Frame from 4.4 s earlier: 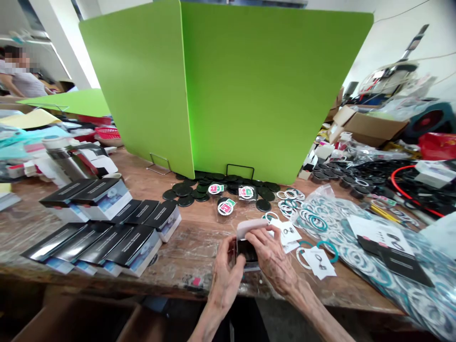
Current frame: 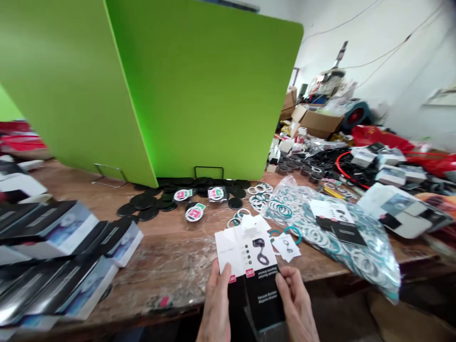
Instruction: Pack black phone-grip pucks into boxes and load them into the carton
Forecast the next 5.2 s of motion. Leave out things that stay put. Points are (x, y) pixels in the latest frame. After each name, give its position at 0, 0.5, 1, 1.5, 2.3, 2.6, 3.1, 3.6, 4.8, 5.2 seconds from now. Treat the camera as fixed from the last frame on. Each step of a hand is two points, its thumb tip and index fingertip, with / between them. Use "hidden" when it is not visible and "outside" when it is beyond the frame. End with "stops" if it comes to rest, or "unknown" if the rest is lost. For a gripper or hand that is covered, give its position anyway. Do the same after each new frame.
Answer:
black and white product box: (253, 270) (229, 311) (217, 274) (203, 277) (204, 279) (212, 279) (201, 303) (169, 277) (165, 293) (178, 296)
bagged phone-grip puck with label: (195, 213) (195, 213) (195, 213) (195, 213) (195, 213) (195, 213) (195, 213) (195, 213) (205, 268) (199, 287)
left hand: (223, 263)/(223, 255) (218, 280)/(217, 270) (228, 283)/(226, 269) (193, 255)/(198, 257) (204, 290)/(200, 263) (211, 293)/(209, 264) (185, 267)/(189, 267) (174, 296)/(141, 265) (160, 323)/(162, 265) (178, 327)/(182, 267)
right hand: (282, 275)/(278, 277) (251, 280)/(238, 277) (240, 268)/(220, 262) (221, 281)/(211, 274) (222, 280)/(215, 269) (222, 270)/(221, 261) (241, 330)/(221, 274) (205, 253)/(192, 242) (208, 283)/(192, 260) (199, 290)/(187, 271)

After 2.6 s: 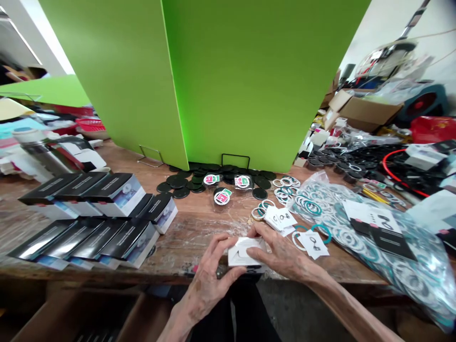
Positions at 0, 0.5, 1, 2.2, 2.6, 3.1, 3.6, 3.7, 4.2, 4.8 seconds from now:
black and white product box: (244, 256) (233, 273) (204, 247) (202, 258) (212, 263) (228, 241) stops
bagged phone-grip puck with label: (222, 197) (222, 197) (222, 197) (233, 245) (228, 260) (236, 233) (237, 222) (234, 227) (229, 241) (226, 249)
left hand: (240, 267)/(238, 242) (217, 241)/(219, 242) (207, 263)/(180, 233) (197, 281)/(197, 236) (211, 288)/(213, 240) (234, 255)/(218, 225) (234, 253)/(212, 228) (234, 254)/(212, 229) (236, 259)/(215, 230) (229, 256)/(219, 225)
right hand: (251, 250)/(250, 242) (268, 304)/(252, 253) (236, 231)/(223, 220) (235, 258)/(222, 236) (228, 263)/(218, 245) (245, 229)/(238, 219) (247, 212)/(239, 209) (246, 218)/(237, 213) (236, 242)/(226, 242) (229, 267)/(220, 258)

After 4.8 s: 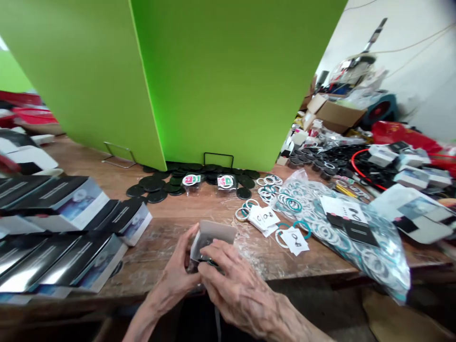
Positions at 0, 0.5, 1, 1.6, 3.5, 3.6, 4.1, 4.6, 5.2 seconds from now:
black and white product box: (209, 249) (227, 244) (227, 244) (227, 244) (226, 258) (231, 253) (229, 244) stops
bagged phone-grip puck with label: (207, 258) (227, 245) (227, 245) (227, 245) hidden hidden hidden hidden hidden
black round disc: hidden hidden (167, 193) (200, 201) hidden hidden hidden hidden hidden
white instruction card: hidden (265, 217) (268, 214) (253, 196) hidden hidden hidden hidden hidden
left hand: (210, 266)/(200, 232) (188, 208)/(185, 201) (183, 192)/(178, 188) (196, 197)/(195, 199) (234, 270)/(213, 237) (234, 275)/(210, 242) (221, 251)/(221, 239) (226, 264)/(222, 242) (215, 262)/(225, 248)
right hand: (209, 281)/(198, 272) (266, 221)/(271, 210) (268, 217)/(271, 208) (260, 194)/(260, 196) unknown

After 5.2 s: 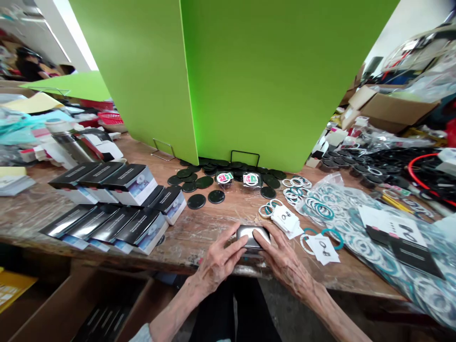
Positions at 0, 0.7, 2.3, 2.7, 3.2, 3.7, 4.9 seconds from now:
black and white product box: (252, 238) (152, 188) stops
black and white product box: (399, 237) hidden (336, 231) (258, 276) (264, 275) (250, 251) (254, 251)
left hand: (240, 250)/(250, 239) (153, 194)/(148, 187) unknown
right hand: (267, 250)/(255, 233) (168, 186)/(168, 169) (368, 247)/(366, 245) (280, 259)/(264, 239) (274, 271)/(256, 255) (266, 242)/(251, 242) (269, 245)/(267, 223)

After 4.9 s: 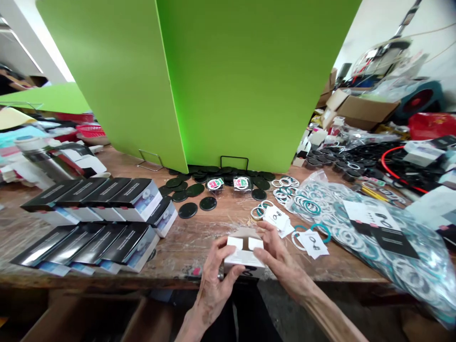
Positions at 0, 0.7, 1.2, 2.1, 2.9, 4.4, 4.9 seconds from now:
black and white product box: (244, 255) (248, 257) (238, 252) (209, 250) (222, 259) (240, 245) (240, 245)
bagged phone-grip puck with label: (242, 183) (242, 183) (242, 183) (240, 185) (237, 255) (239, 246) (239, 246)
white instruction card: (276, 219) (276, 219) (276, 219) (276, 219) (276, 219) (275, 217) (266, 218)
left hand: (238, 267)/(236, 252) (247, 266)/(239, 240) unknown
right hand: (259, 247)/(257, 225) (257, 245)/(254, 241) (260, 261)/(247, 250) (242, 193)/(238, 180) (237, 271)/(232, 241) (281, 211)/(282, 213) (273, 210)/(273, 210)

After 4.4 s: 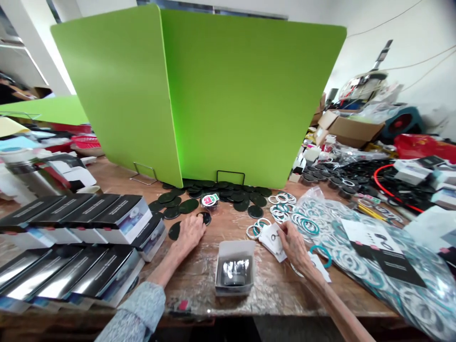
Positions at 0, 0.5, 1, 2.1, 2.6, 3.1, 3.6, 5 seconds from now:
black and white product box: (235, 270) (235, 270) (235, 270) (246, 276) (239, 277) (236, 271) (230, 276) hidden
black and white product box: (381, 250) (381, 250) (381, 250) (381, 250) (381, 250) (381, 250) (381, 250) (383, 238)
black round disc: (204, 219) (201, 221) (231, 219) hidden hidden hidden hidden hidden
white instruction card: (274, 237) (264, 239) (242, 219) hidden hidden hidden hidden hidden
left hand: (206, 225)/(204, 220) (211, 222)/(207, 221) (229, 213)/(227, 211) (226, 294)/(224, 267) (226, 294)/(229, 267) (224, 288)/(232, 275) (218, 300)/(220, 285) unknown
right hand: (280, 230)/(281, 232) (271, 230)/(271, 229) (240, 214)/(240, 215) (260, 274)/(259, 251) (249, 292)/(244, 269) (253, 286)/(240, 267) (242, 289)/(240, 261) (403, 243)/(409, 249)

